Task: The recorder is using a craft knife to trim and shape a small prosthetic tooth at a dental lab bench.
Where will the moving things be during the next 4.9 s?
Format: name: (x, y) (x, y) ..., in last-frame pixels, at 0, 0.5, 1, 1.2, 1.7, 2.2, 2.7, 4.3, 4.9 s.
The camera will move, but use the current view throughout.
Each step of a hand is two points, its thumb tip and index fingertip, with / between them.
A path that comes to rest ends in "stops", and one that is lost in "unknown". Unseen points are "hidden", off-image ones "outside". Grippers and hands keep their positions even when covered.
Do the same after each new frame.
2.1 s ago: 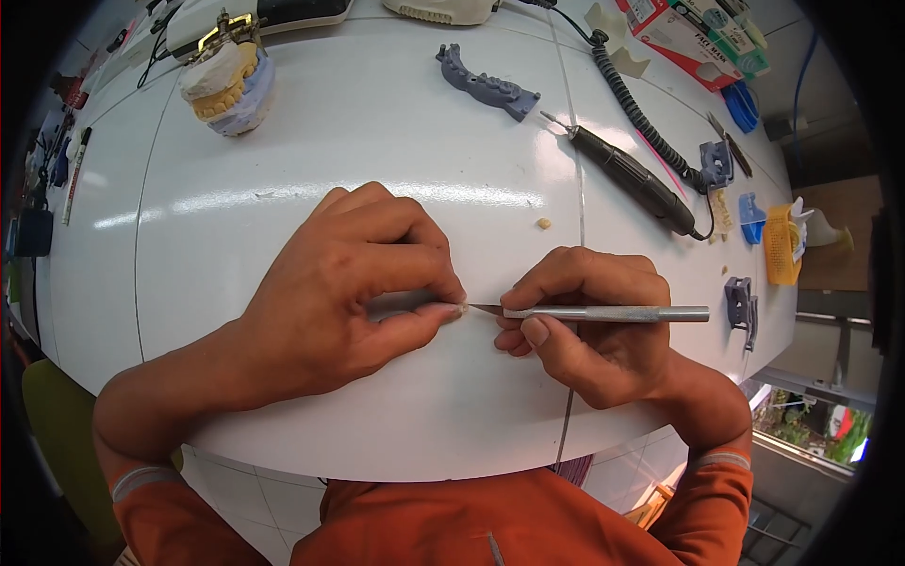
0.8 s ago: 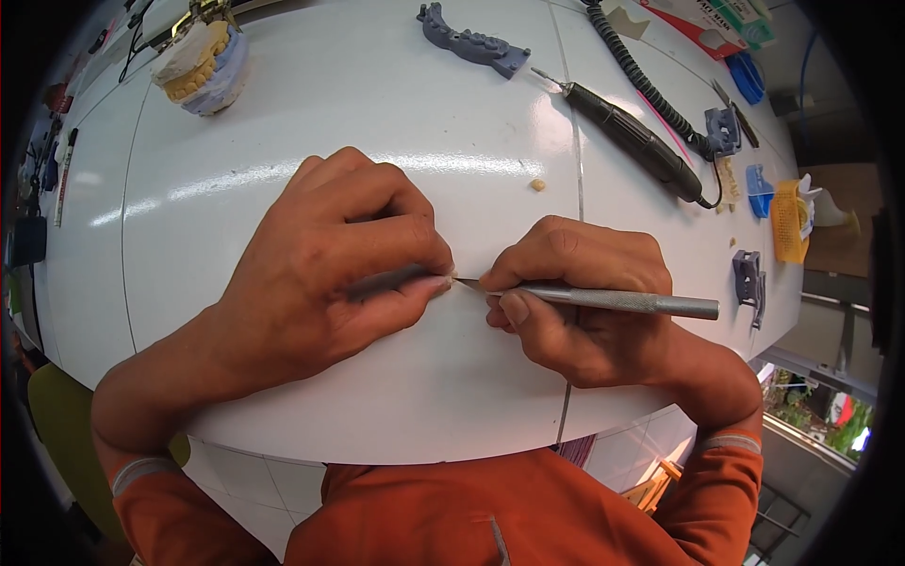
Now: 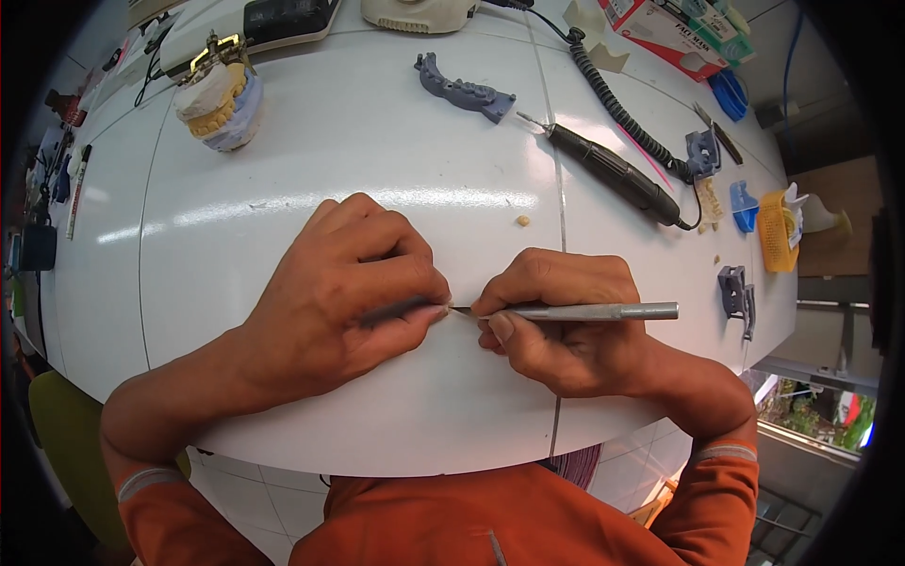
silver craft knife: (567, 313) (562, 310) (561, 307) (571, 296) (559, 307) (559, 311) (562, 313) (577, 239) (583, 280)
small prosthetic tooth: (447, 307) (447, 307) (447, 304) (448, 302) (446, 305) (447, 305) (448, 305) (424, 241) (424, 243)
right hand: (504, 316)/(493, 308) (497, 321)/(487, 311) (499, 319)/(489, 311) (505, 317)/(492, 309) (495, 318)/(484, 306) (498, 319)/(486, 309) (495, 321)/(486, 310) (524, 249)/(503, 242) (522, 283)/(503, 259)

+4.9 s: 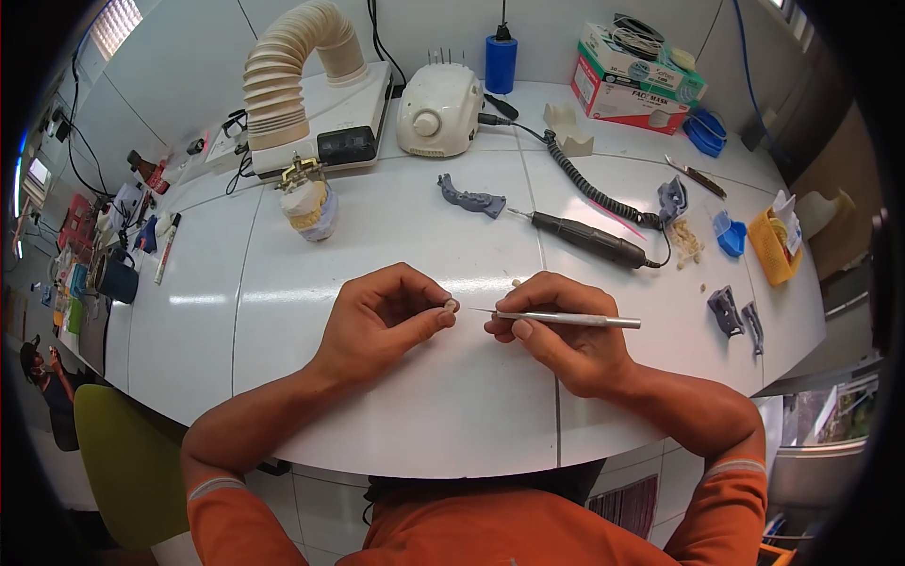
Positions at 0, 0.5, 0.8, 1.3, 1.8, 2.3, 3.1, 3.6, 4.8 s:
silver craft knife: (560, 317) (560, 318) (573, 328) (556, 361) (548, 371) (541, 376) (543, 376) (541, 379) (546, 368)
small prosthetic tooth: (451, 306) (462, 322) (458, 332) (462, 357) stops
left hand: (443, 319)/(443, 303) (450, 337)/(451, 326) (448, 345)/(451, 327) (445, 372)/(461, 348) (449, 372)/(449, 355) (454, 373)/(444, 359) (452, 373)/(443, 361) (452, 374)/(441, 364) (454, 374)/(452, 359)
right hand: (515, 323)/(501, 309) (509, 320)/(500, 307) (525, 327)/(521, 315) (509, 366)/(503, 357) (504, 372)/(496, 360) stops

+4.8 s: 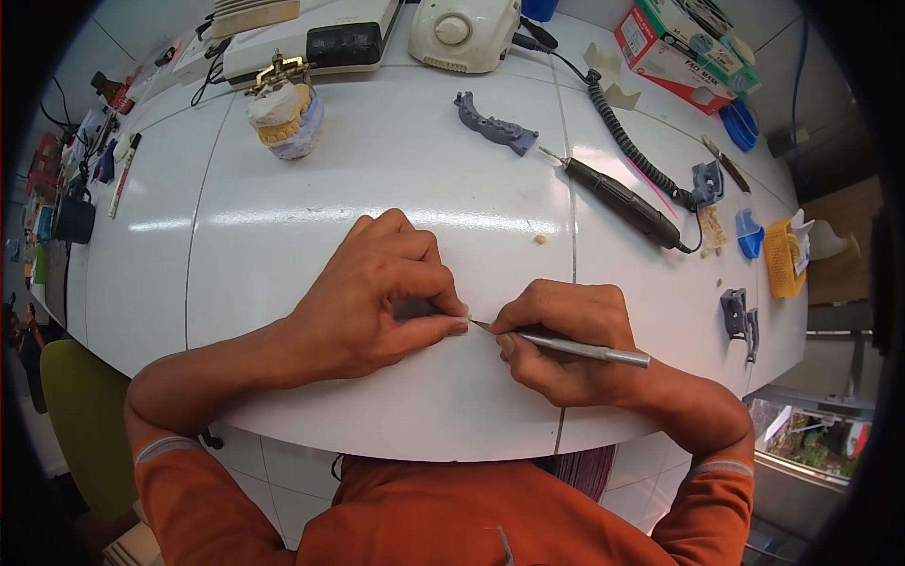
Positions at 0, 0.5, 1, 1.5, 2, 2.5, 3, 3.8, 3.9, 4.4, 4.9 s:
silver craft knife: (561, 345) (580, 319) (586, 279) (594, 235) (636, 204) (628, 226) (628, 256) (626, 279) (624, 274) (618, 284) (619, 284)
small prosthetic tooth: (465, 318) (463, 316) (459, 297) (418, 203) (422, 183) (513, 145) (515, 201) (524, 246) stops
left hand: (448, 336)/(448, 317) (451, 331)/(448, 315) (443, 309)/(443, 292) (413, 201)/(411, 209) (418, 174)/(415, 186) (509, 156)/(516, 131) (501, 214)/(514, 191) (503, 253)/(515, 235) stops
right hand: (508, 340)/(503, 329) (524, 325)/(516, 318) (530, 288)/(523, 283) (551, 228)/(533, 226) (600, 187)/(582, 184) (595, 207)/(579, 212) (592, 247)/(574, 244) (579, 269)/(576, 247) (579, 268)/(577, 242) (573, 279)/(569, 251) (574, 280)/(569, 253)

